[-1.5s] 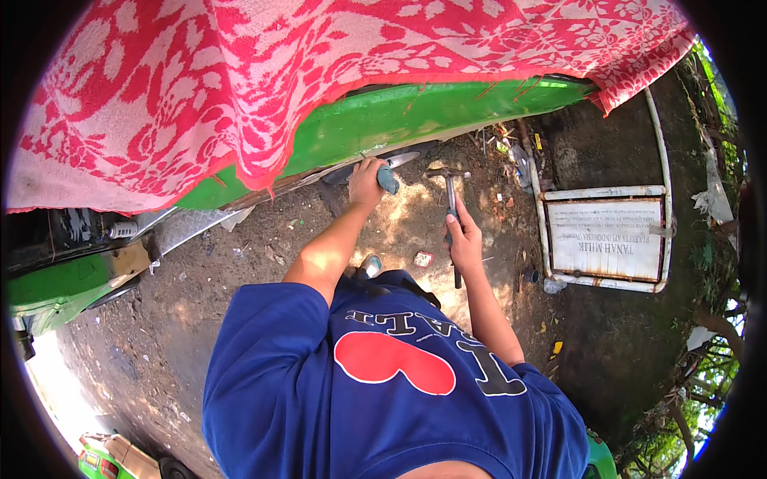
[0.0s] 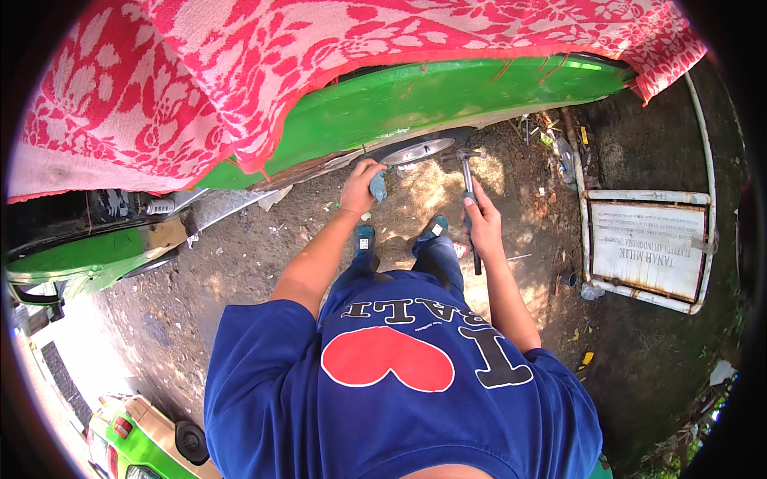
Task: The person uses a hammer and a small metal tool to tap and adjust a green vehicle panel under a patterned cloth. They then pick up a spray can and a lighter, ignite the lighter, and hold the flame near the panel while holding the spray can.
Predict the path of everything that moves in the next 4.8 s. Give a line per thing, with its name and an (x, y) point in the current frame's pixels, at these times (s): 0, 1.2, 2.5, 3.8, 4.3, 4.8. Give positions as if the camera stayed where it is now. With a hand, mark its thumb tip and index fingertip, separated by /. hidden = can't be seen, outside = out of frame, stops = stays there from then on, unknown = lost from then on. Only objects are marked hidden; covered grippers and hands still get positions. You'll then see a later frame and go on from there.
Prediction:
hammer with blue-wrapped handle: (471, 204) (463, 256) (391, 236) (393, 243) (397, 241) (405, 242)
left hand: (377, 186)/(382, 169) (387, 185)/(400, 181) (391, 185)/(399, 177) (383, 194)/(391, 192) stops
right hand: (466, 201)/(471, 179) (461, 255)/(468, 240) (399, 235)/(407, 224) (404, 242)/(411, 236) stops

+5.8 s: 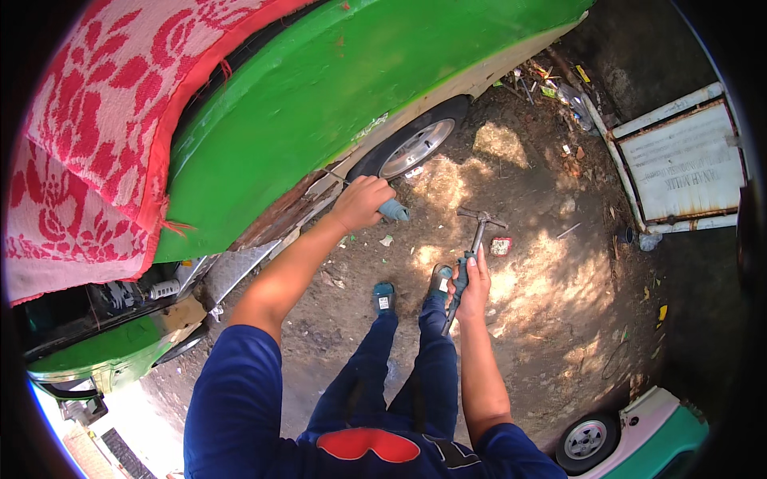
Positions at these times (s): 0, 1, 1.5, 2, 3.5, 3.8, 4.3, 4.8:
hammer with blue-wrapped handle: (467, 262) (504, 293) (454, 304) (320, 329) (229, 227) (230, 220) stops
thin metal tool with cloth-wrapped handle: (367, 198) (280, 284) (249, 342) (213, 363) (180, 259) (192, 252) (197, 254) (191, 240)
left hand: (381, 209)/(390, 198) (311, 268)/(292, 253) (273, 319)/(253, 316) (228, 344)/(217, 343) (206, 265)/(195, 258) (218, 262)/(207, 253) (224, 266)/(212, 255) (216, 251)/(204, 241)
right hand: (472, 257)/(479, 242) (505, 274)/(511, 237) (453, 289)/(452, 244) (322, 314)/(314, 274) (238, 230)/(239, 213) (239, 224)/(241, 208) stops

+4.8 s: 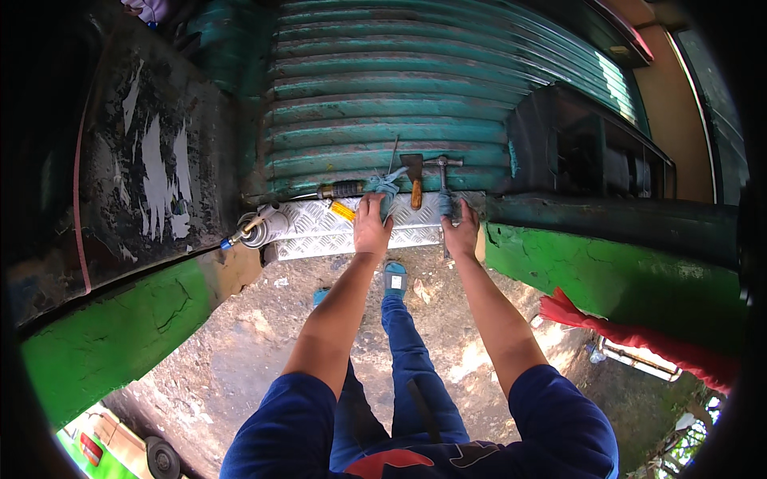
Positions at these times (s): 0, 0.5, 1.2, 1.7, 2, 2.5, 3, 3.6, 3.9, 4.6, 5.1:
spray can with torch nozzle: (262, 225) (262, 225) (262, 225) (259, 229) (261, 232) (354, 364) (507, 433) (576, 436) (583, 440) (591, 442) (590, 438)
yellow-orange lighter: (342, 211) (342, 211) (342, 211) (337, 208) (345, 219) (470, 358) (565, 414) (587, 446) (591, 450) (578, 449) (586, 435)
left hand: (389, 219)/(381, 195) (378, 236)/(364, 208) (279, 257)/(258, 245) (284, 236)/(266, 222) (286, 247)/(268, 227) (351, 353)/(335, 297) (468, 403)/(488, 355) (540, 418)/(557, 379) (546, 421)/(568, 385) (553, 421)/(579, 388) (552, 414)/(577, 387)
right hand: (442, 219)/(462, 198) (438, 219)/(458, 199) (367, 230)/(373, 209) (340, 214)/(341, 195) (347, 223)/(347, 207) (456, 350)/(467, 334) (550, 402)/(564, 391) (580, 430)/(576, 429) (585, 434)/(579, 433) (583, 426)/(570, 425) (578, 418)/(569, 422)

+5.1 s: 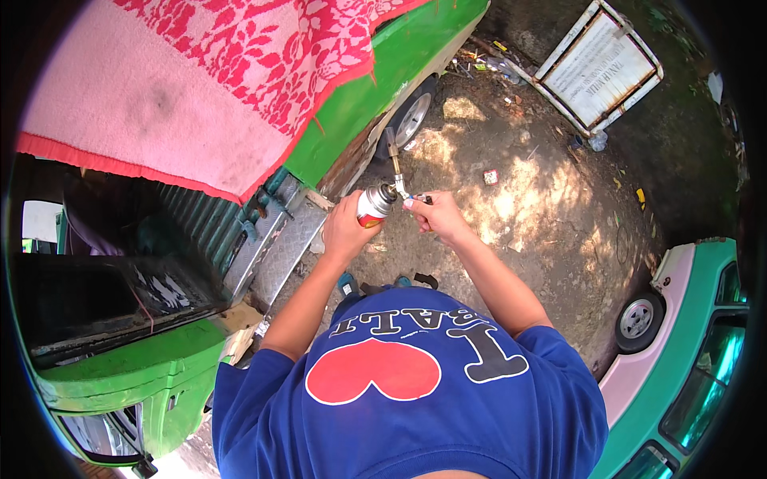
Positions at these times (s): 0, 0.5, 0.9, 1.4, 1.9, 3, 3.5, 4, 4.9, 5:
spray can with torch nozzle: (375, 205) (377, 207) (378, 211) (365, 228) (365, 235) (366, 235) (365, 233) (365, 231) (364, 237) (361, 239)
yellow-orange lighter: (425, 204) (425, 206) (425, 209) (435, 206) (422, 191) (419, 180) (418, 179) (420, 179) (418, 184) (417, 186)
left hand: (382, 223)/(360, 192) (383, 225)/(363, 195) (383, 229)/(363, 198) (377, 250)/(362, 210) (373, 258)/(367, 215) (374, 259)/(369, 216) (372, 257)/(368, 214) (372, 256)/(367, 213) (368, 261)/(365, 219) (366, 262)/(363, 220)
right hand: (406, 202)/(411, 212) (407, 208)/(416, 210) (407, 214)/(419, 212) (431, 190)/(424, 188) (421, 167)/(414, 189) (423, 159)/(411, 178) (423, 159)/(409, 175) (424, 156)/(412, 175) (420, 164)/(409, 181) (419, 168)/(410, 182)

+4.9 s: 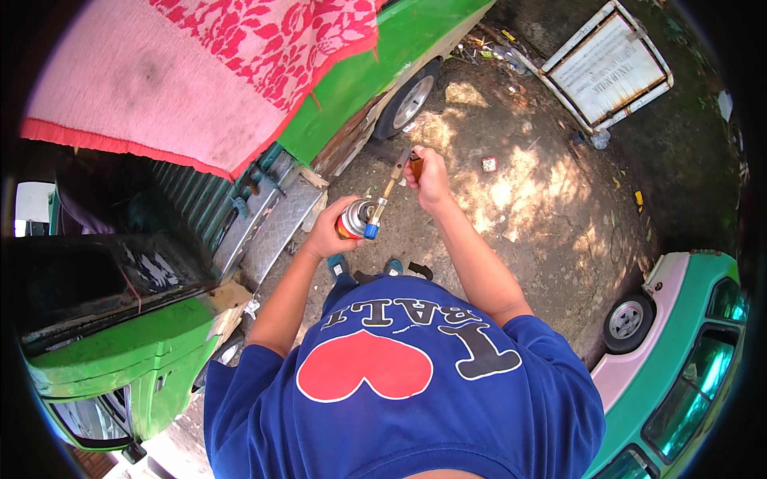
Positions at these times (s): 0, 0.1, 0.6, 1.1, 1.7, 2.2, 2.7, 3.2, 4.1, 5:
spray can with torch nozzle: (357, 219) (354, 220) (352, 225) (364, 209) (365, 204) (365, 203) (366, 201) (371, 205) (388, 211) (386, 210)
yellow-orange lighter: (416, 166) (415, 169) (414, 184) (420, 205) (418, 203) (419, 201) (420, 201) (423, 218) (436, 232) (434, 233)
left hand: (360, 243)/(359, 200) (358, 245)/(356, 201) (355, 247)/(352, 205) (367, 229)/(353, 193) (372, 223)/(352, 192) unknown
right hand: (419, 146)/(407, 163) (418, 150)/(408, 164) (420, 166)/(407, 179) (398, 207)/(403, 213) (396, 205)/(402, 212) (397, 201)/(400, 209) (401, 200)/(398, 208) (408, 204)/(402, 214) (426, 210)/(415, 222) (425, 211)/(414, 223)

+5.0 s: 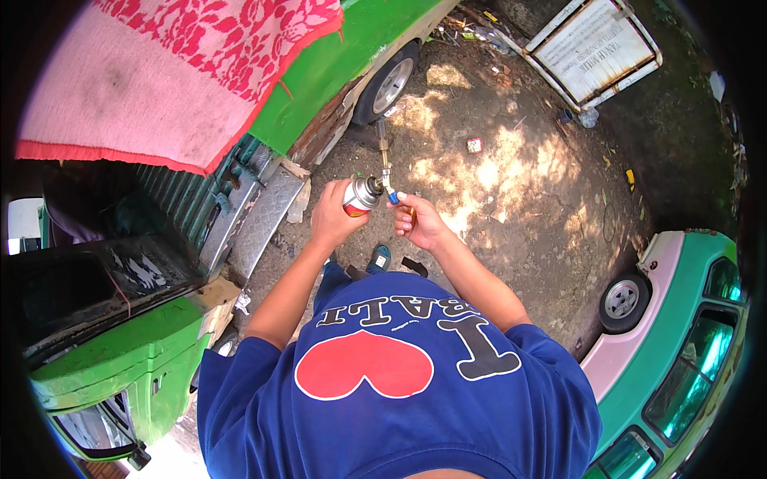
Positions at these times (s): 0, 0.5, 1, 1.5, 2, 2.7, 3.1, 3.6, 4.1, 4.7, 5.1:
thin metal tool with cloth-wrapped handle: (222, 200) (222, 200) (222, 200) (222, 200) (222, 200) (222, 200) (222, 200) (222, 200) (222, 200) (226, 198) (249, 196)
spray can with torch nozzle: (362, 195) (354, 201) (346, 205) (348, 208) (347, 210) (311, 240) (265, 277) (230, 275) (230, 269) (230, 266) (247, 265)
yellow-orange lighter: (412, 216) (408, 219) (399, 207) (401, 209) (398, 209) (363, 206) (280, 211) (243, 219) (231, 227) (222, 226) (222, 226)
left hand: (367, 214)/(351, 182) (359, 219)/(342, 188) (351, 223)/(335, 192) (353, 225)/(338, 195) (351, 227)/(335, 197) (320, 252)/(299, 231) (277, 282)/(254, 271) (240, 276)/(220, 273) (238, 271)/(221, 268) (238, 269)/(222, 264) (255, 270)/(238, 260)
right hand: (400, 193)/(390, 207) (394, 197)/(388, 208) (379, 206)/(384, 210) (381, 208)/(388, 212) (378, 211)/(384, 213) (365, 194)/(358, 198) (284, 203)/(283, 201) (246, 215)/(249, 209) (234, 223)/(240, 217) (236, 202)/(243, 187) (265, 201)/(269, 192)

